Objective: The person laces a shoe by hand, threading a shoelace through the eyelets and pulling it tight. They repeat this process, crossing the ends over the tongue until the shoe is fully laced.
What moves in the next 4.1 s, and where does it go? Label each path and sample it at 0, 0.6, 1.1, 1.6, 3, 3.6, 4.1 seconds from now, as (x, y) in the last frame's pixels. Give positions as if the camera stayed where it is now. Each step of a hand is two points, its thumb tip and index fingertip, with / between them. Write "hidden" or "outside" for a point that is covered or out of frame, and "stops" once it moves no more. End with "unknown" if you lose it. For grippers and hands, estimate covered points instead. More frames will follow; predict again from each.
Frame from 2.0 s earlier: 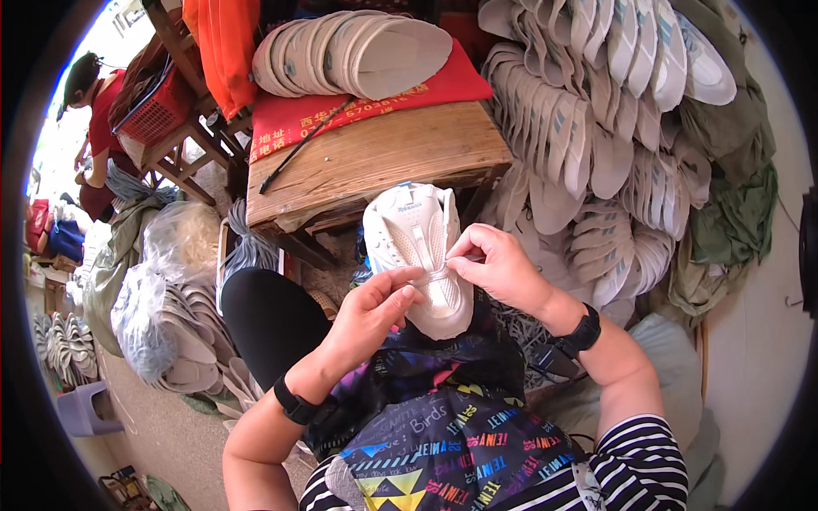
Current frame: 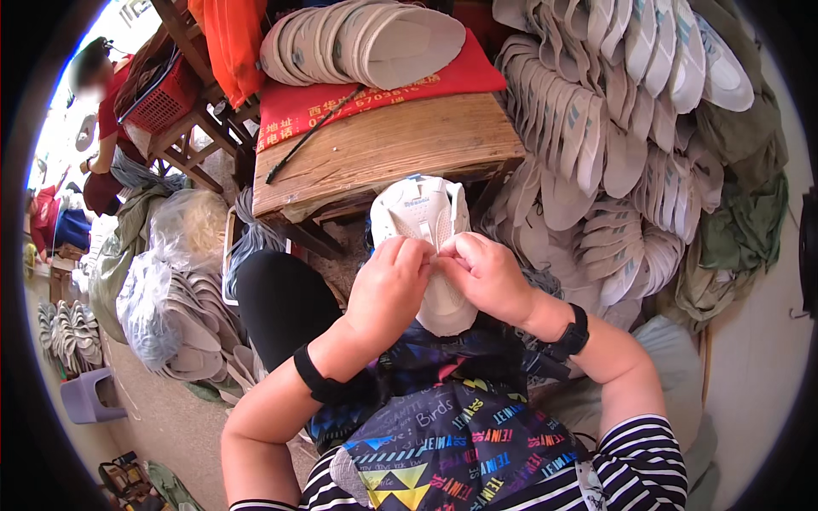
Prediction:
left hand: (426, 268)/(424, 253) (164, 307)/(161, 299) (148, 371)/(148, 369) (161, 344)/(165, 338) (416, 278)/(409, 289) (411, 276)/(410, 244) (410, 284)/(402, 262)
right hand: (442, 262)/(449, 253) (519, 268)/(516, 269) (613, 257)/(609, 252) (664, 321)/(665, 329) (465, 273)/(465, 264) (463, 258)/(456, 243) (459, 260)/(438, 240)

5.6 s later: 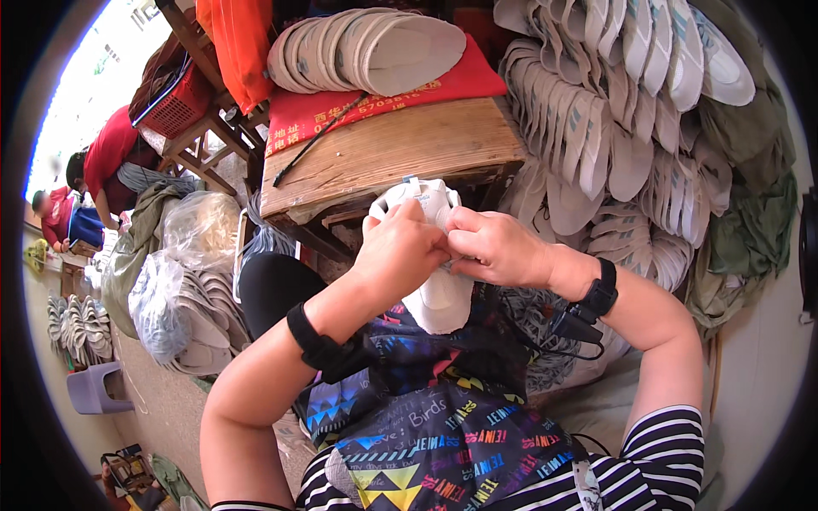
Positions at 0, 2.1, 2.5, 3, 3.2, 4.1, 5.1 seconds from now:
white shoe upper: (427, 254) (422, 245) (397, 260) (421, 256) stops
light blue shoelace: (445, 262) (423, 190) (445, 219) (404, 254) (400, 254) (380, 241) (378, 212)
left hand: (442, 254)/(437, 246) (411, 238)/(426, 219) (382, 274)/(418, 297) (395, 297)/(381, 284) (386, 285)/(373, 276) (309, 194)/(307, 242) (239, 48)/(207, 134)
right hand: (458, 270)/(460, 250) (442, 41)/(415, 31) outside (447, 276)/(454, 260) (448, 273)/(454, 267) (467, 322)/(455, 303) (419, 281)/(422, 267)

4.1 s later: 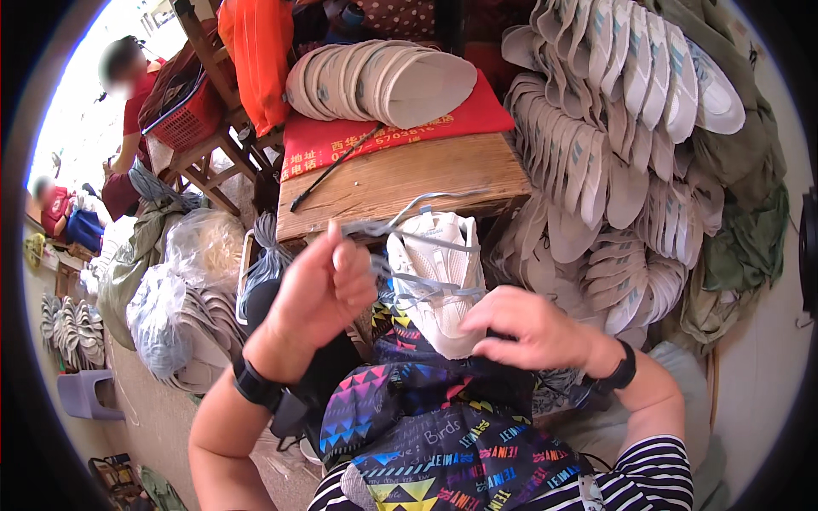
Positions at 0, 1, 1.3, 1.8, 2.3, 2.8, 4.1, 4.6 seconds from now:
light blue shoelace: (403, 268) (407, 241) (403, 231) (438, 284) (439, 282) (435, 287) (450, 287) (448, 288)
left hand: (334, 221)/(332, 267) (299, 73)/(270, 156) (224, 43)/(227, 81) (172, 271)/(174, 280) (102, 319)/(103, 306) (320, 270)/(336, 263) (418, 297)/(401, 282) (416, 299)/(409, 284)
right hand: (483, 345)/(471, 327) (433, 307)/(436, 293) (422, 299)/(431, 293) (557, 169)/(572, 193) (737, 146)/(732, 139) (563, 208)/(553, 213) (476, 281)/(480, 283) (473, 281)/(477, 282)

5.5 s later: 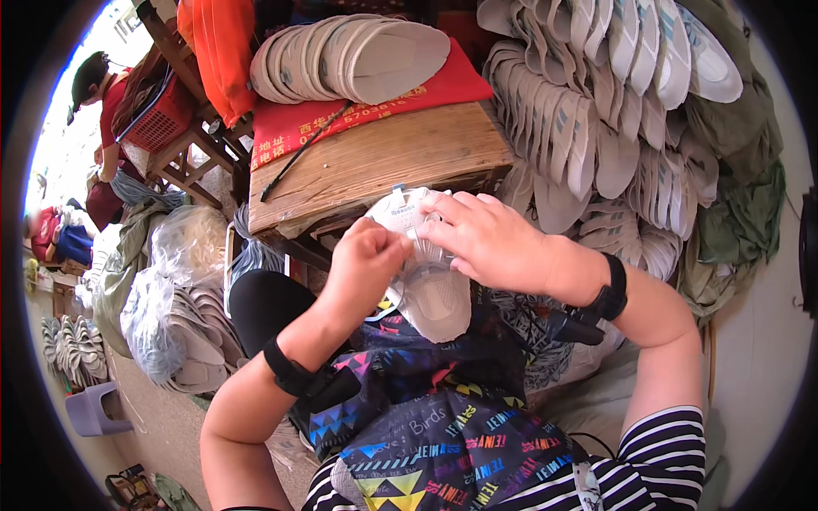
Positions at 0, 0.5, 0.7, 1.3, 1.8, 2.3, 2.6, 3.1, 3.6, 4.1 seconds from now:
white shoe upper: (424, 263) (427, 262) (425, 262) (421, 264) (411, 266) (425, 263) (428, 264) (425, 268) (418, 268) (437, 320)
light blue shoelace: (428, 270) (430, 267) (428, 264) (419, 261) (474, 245) (423, 242) (429, 260) (437, 242) (441, 211) (490, 149)
left hand: (405, 246)/(399, 250) (404, 216)/(411, 224) (407, 233)/(408, 233) (414, 227)/(409, 212) (458, 276)/(471, 299) (411, 207)/(444, 231) (418, 190)/(447, 216) (426, 136)/(471, 175) (416, 149)/(453, 176) (465, 172)/(506, 217)
right hand: (456, 250)/(442, 230) (442, 252)/(451, 252) (426, 215)/(428, 229) (423, 225)/(421, 224) outside (445, 277)/(444, 259) (449, 260)/(454, 253) (433, 308)/(433, 290) (414, 285)/(416, 274) (411, 282)/(410, 258)

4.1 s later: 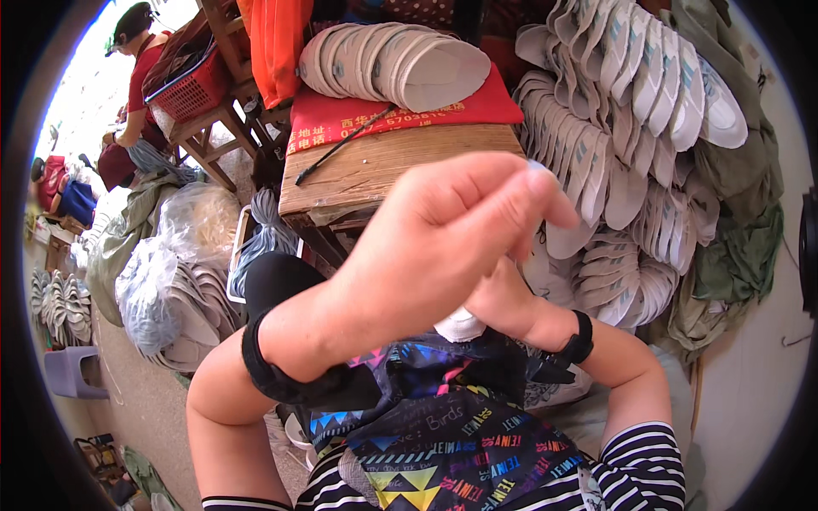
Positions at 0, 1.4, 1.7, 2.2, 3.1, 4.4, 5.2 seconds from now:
white shoe upper: (456, 319) (447, 265) stops
light blue shoelace: (534, 166) (461, 257) (456, 259) (459, 257) (443, 271) (452, 272) (450, 270)
left hand: (539, 175)/(555, 218) (414, 290)/(420, 282) (383, 270)/(386, 263) (182, 242)/(185, 249) (411, 278)/(407, 266) (418, 273)/(423, 292) (422, 274)/(415, 262)
right hand: (436, 281)/(438, 258) (662, 129)/(667, 144) (675, 120)/(669, 125) (710, 132)/(708, 138) (489, 256)/(485, 262) (473, 261)/(479, 252) (469, 217)/(462, 226)

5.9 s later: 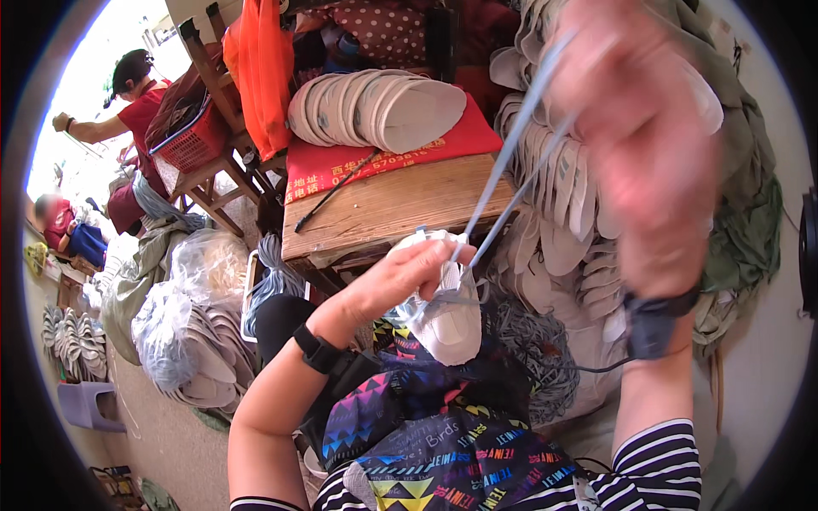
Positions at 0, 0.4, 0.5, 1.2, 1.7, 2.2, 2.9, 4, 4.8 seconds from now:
light blue shoelace: (465, 249) (464, 254) (460, 263) (434, 265) (434, 268) (418, 252) (441, 273) (440, 294) (443, 293)
left hand: (447, 249)/(467, 261) (447, 231)/(458, 265) (436, 245)/(450, 278) (397, 217)/(411, 232) (369, 217)/(383, 237) (376, 207)/(399, 214) (141, 269)/(147, 260) (404, 298)/(412, 309) (408, 293)/(412, 280)
right hand: (625, 42)/(585, 29) (540, 137)/(527, 139) (533, 152)/(523, 140) (457, 294)/(463, 289) (457, 289)/(473, 290) (426, 281)/(411, 258) (723, 150)/(714, 134) (476, 279)/(483, 276) (471, 280)/(470, 263)

